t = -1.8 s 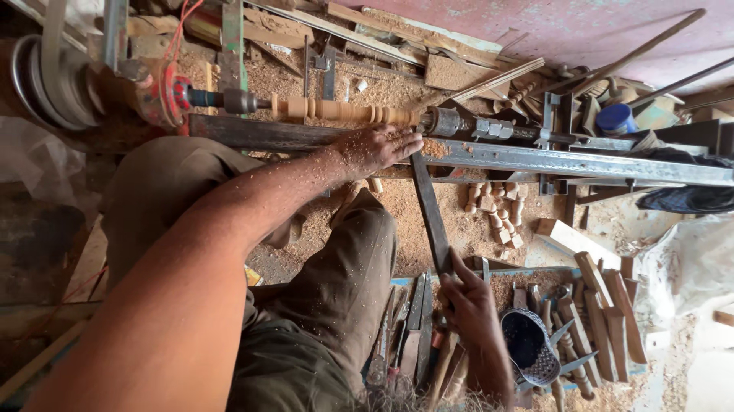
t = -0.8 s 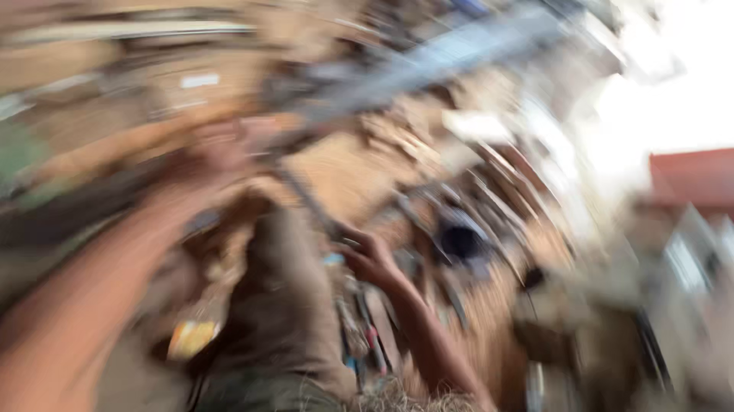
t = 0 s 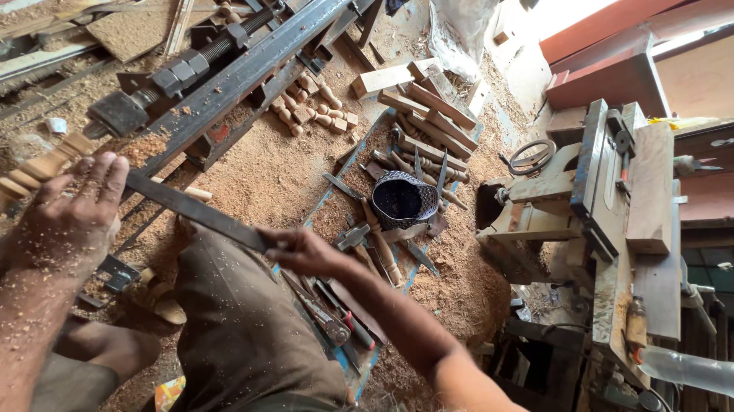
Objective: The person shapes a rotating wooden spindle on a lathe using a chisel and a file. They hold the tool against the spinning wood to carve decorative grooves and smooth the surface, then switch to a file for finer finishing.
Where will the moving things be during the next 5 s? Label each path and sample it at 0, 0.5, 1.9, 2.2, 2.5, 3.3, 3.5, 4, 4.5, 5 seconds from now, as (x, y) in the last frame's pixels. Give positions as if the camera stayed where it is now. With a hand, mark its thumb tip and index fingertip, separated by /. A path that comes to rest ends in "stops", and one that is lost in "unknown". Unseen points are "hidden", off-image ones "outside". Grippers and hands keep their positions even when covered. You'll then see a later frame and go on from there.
long flat dark steel file: (197, 213) (184, 236) (200, 229) (212, 238) (215, 227) (222, 207) (215, 215) (204, 229) (219, 206) (202, 228)
left hand: (108, 194)/(118, 160) (108, 199)/(119, 158) (118, 187)/(133, 165) (117, 179)/(142, 155) (119, 180)/(147, 150) (95, 173)/(133, 137) (84, 179)/(135, 141) (93, 179)/(131, 139) (89, 180)/(132, 140) (102, 177)/(133, 139)
right hand: (268, 258)/(255, 231) (240, 296)/(234, 264) (611, 229)/(644, 185) (284, 232)/(284, 209) (254, 266)/(251, 255) (289, 245)/(274, 221) (278, 258)/(265, 233) (255, 283)/(248, 250) (285, 239)/(267, 219) (258, 281)/(248, 249)

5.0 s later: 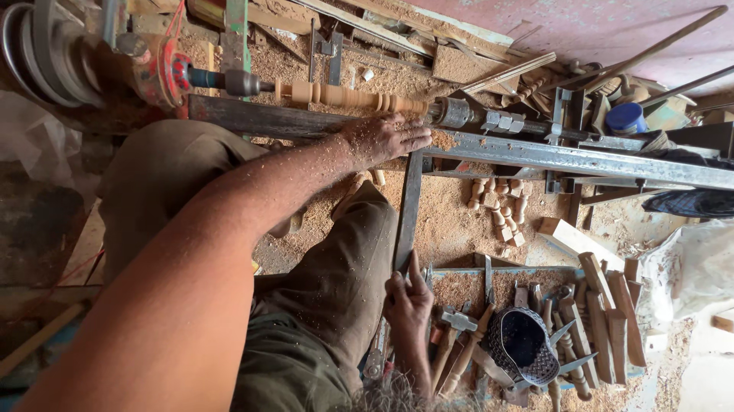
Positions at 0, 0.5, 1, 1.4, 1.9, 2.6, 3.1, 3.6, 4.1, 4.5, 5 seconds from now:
long flat dark steel file: (408, 212) (402, 211) (433, 208) (418, 209) (403, 210) (439, 206) (410, 208) (420, 205) (438, 209) (399, 220) (378, 374)
left hand: (401, 133)/(442, 132) (399, 130)/(444, 132) (401, 128)/(445, 130) (404, 129)/(439, 123) (395, 129)/(434, 128) (397, 126)/(437, 118) (398, 133)/(438, 128) (399, 127)/(439, 120) (406, 130)/(446, 120) (397, 164)/(440, 147) (396, 127)/(426, 108)
right hand: (396, 277)/(411, 252) (384, 274)/(402, 250) (443, 272)/(446, 247) (413, 277)/(423, 252) (386, 274)/(404, 250) (451, 268)/(451, 244) (396, 276)/(409, 251) (416, 276)/(421, 255) (450, 270)/(455, 244) (366, 286)/(384, 265) outside

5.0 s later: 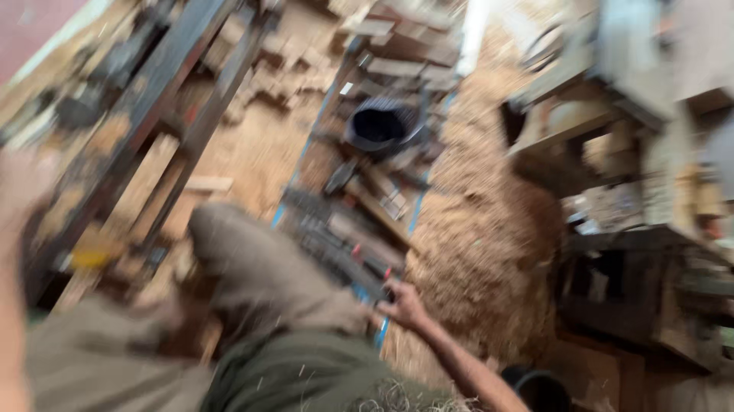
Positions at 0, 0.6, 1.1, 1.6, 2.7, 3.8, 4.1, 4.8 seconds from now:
long flat dark steel file: (342, 263) (345, 230) (336, 213) stops
red-handled chisel: (357, 252) (357, 252) (352, 256) (350, 252) (110, 283) (96, 296) (89, 305) (85, 301)
left hand: (75, 172)/(59, 134) (23, 357)/outside outside outside (64, 295)/(51, 266) (48, 289)/(42, 262) (46, 290)/(33, 262) (50, 289)/(36, 257)
right hand: (378, 301)/(381, 291) (376, 276)/(380, 273) (352, 272)/(358, 269) (354, 264)/(353, 255) (117, 305)/(104, 267) (99, 318)/(85, 277) (84, 328)/(78, 284) (76, 327)/(75, 280)

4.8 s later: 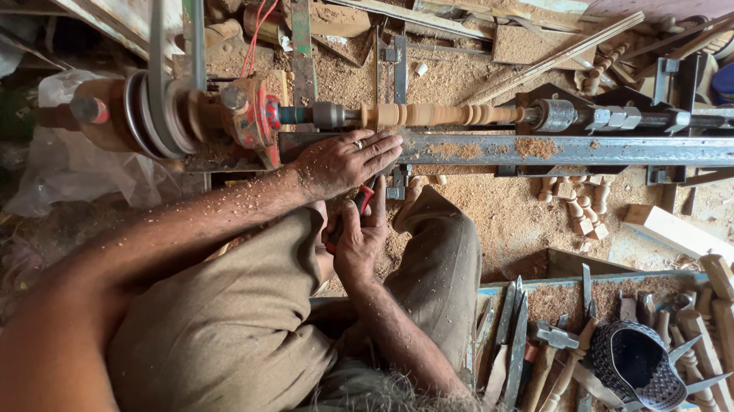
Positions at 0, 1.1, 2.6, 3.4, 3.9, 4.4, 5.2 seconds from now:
red-handled chisel: (367, 192) (385, 198) (381, 196) (397, 194) (402, 193) (413, 192) (450, 191)
left hand: (372, 165)/(400, 147) (358, 167)/(388, 148) (358, 165)/(386, 145) (376, 163)/(405, 143) (380, 158)/(412, 142) (385, 161)/(419, 141) (385, 175)/(458, 146)
right hand: (349, 203)/(381, 175) (379, 213)/(389, 180) (376, 211)/(387, 179) (391, 209)/(404, 177) (396, 209)/(408, 177) (406, 209)/(415, 175) (446, 207)/(454, 173)

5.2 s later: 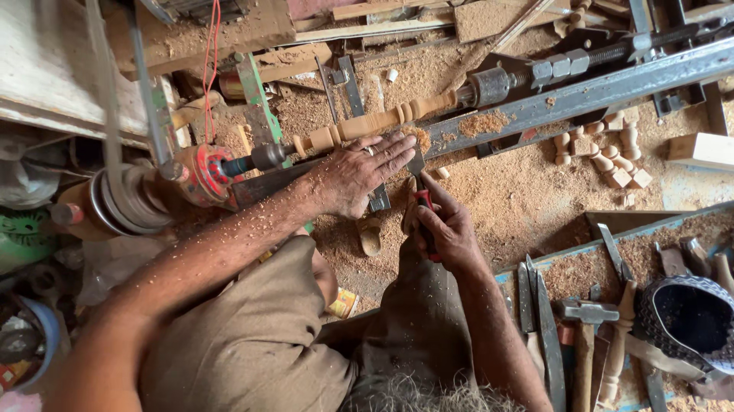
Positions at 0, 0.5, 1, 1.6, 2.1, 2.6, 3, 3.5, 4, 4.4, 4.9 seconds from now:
red-handled chisel: (422, 192) (422, 192) (432, 188) (438, 187) (451, 181) (422, 189) (409, 188) (483, 268) (510, 382) (515, 358) (515, 358)
chisel with turned wooden handle: (626, 303) (626, 303) (626, 303) (626, 303) (626, 303) (626, 303) (626, 303) (626, 303) (626, 303) (608, 318) (608, 305)
left hand: (358, 194)/(414, 148) (363, 197)/(415, 147) (376, 186)/(426, 142) (381, 183)/(428, 141) (389, 185)/(434, 139) (391, 176)/(427, 139) (403, 179)/(421, 141) (382, 192)/(403, 169) (380, 225)/(408, 207) (345, 260)/(368, 252) (385, 260)/(406, 252)
right hand: (421, 209)/(423, 173) (422, 208)/(424, 174) (430, 206)/(434, 171) (437, 203)/(439, 168) (454, 198)/(449, 163) (416, 205)/(430, 171) (398, 202)/(417, 172) (474, 288)/(497, 264) (514, 389)/(525, 378) (596, 384)/(595, 381) (578, 327)/(591, 316)

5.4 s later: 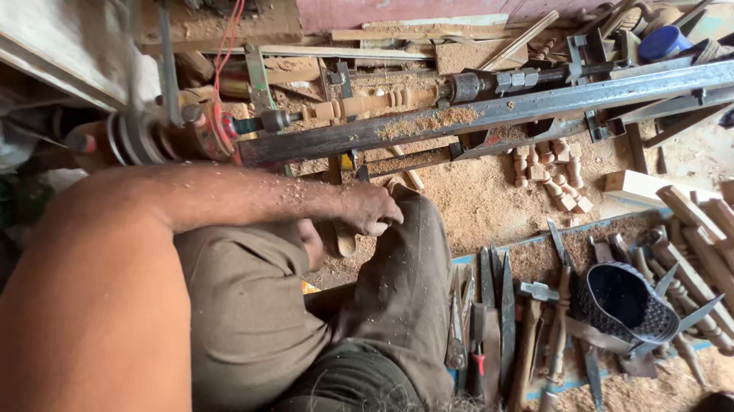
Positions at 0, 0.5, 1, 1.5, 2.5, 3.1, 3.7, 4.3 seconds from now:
chisel with turned wooden handle: (562, 298) (428, 160) (423, 146) (396, 153) (434, 145) (409, 133) (430, 132) (433, 135)
left hand: (378, 226)/(395, 221) (399, 166)/(423, 147) (397, 147)/(418, 136) (395, 148)/(409, 137) (397, 148)/(419, 135) (370, 146)/(394, 133) (384, 142)/(409, 129) (389, 141)/(412, 123)
right hand: (549, 325)/(553, 320) (438, 183)/(438, 160) (438, 177)/(433, 158) (401, 183)/(406, 162) (437, 183)/(442, 163) (390, 182)/(400, 163) (420, 176)/(420, 154) (425, 182)/(423, 155)

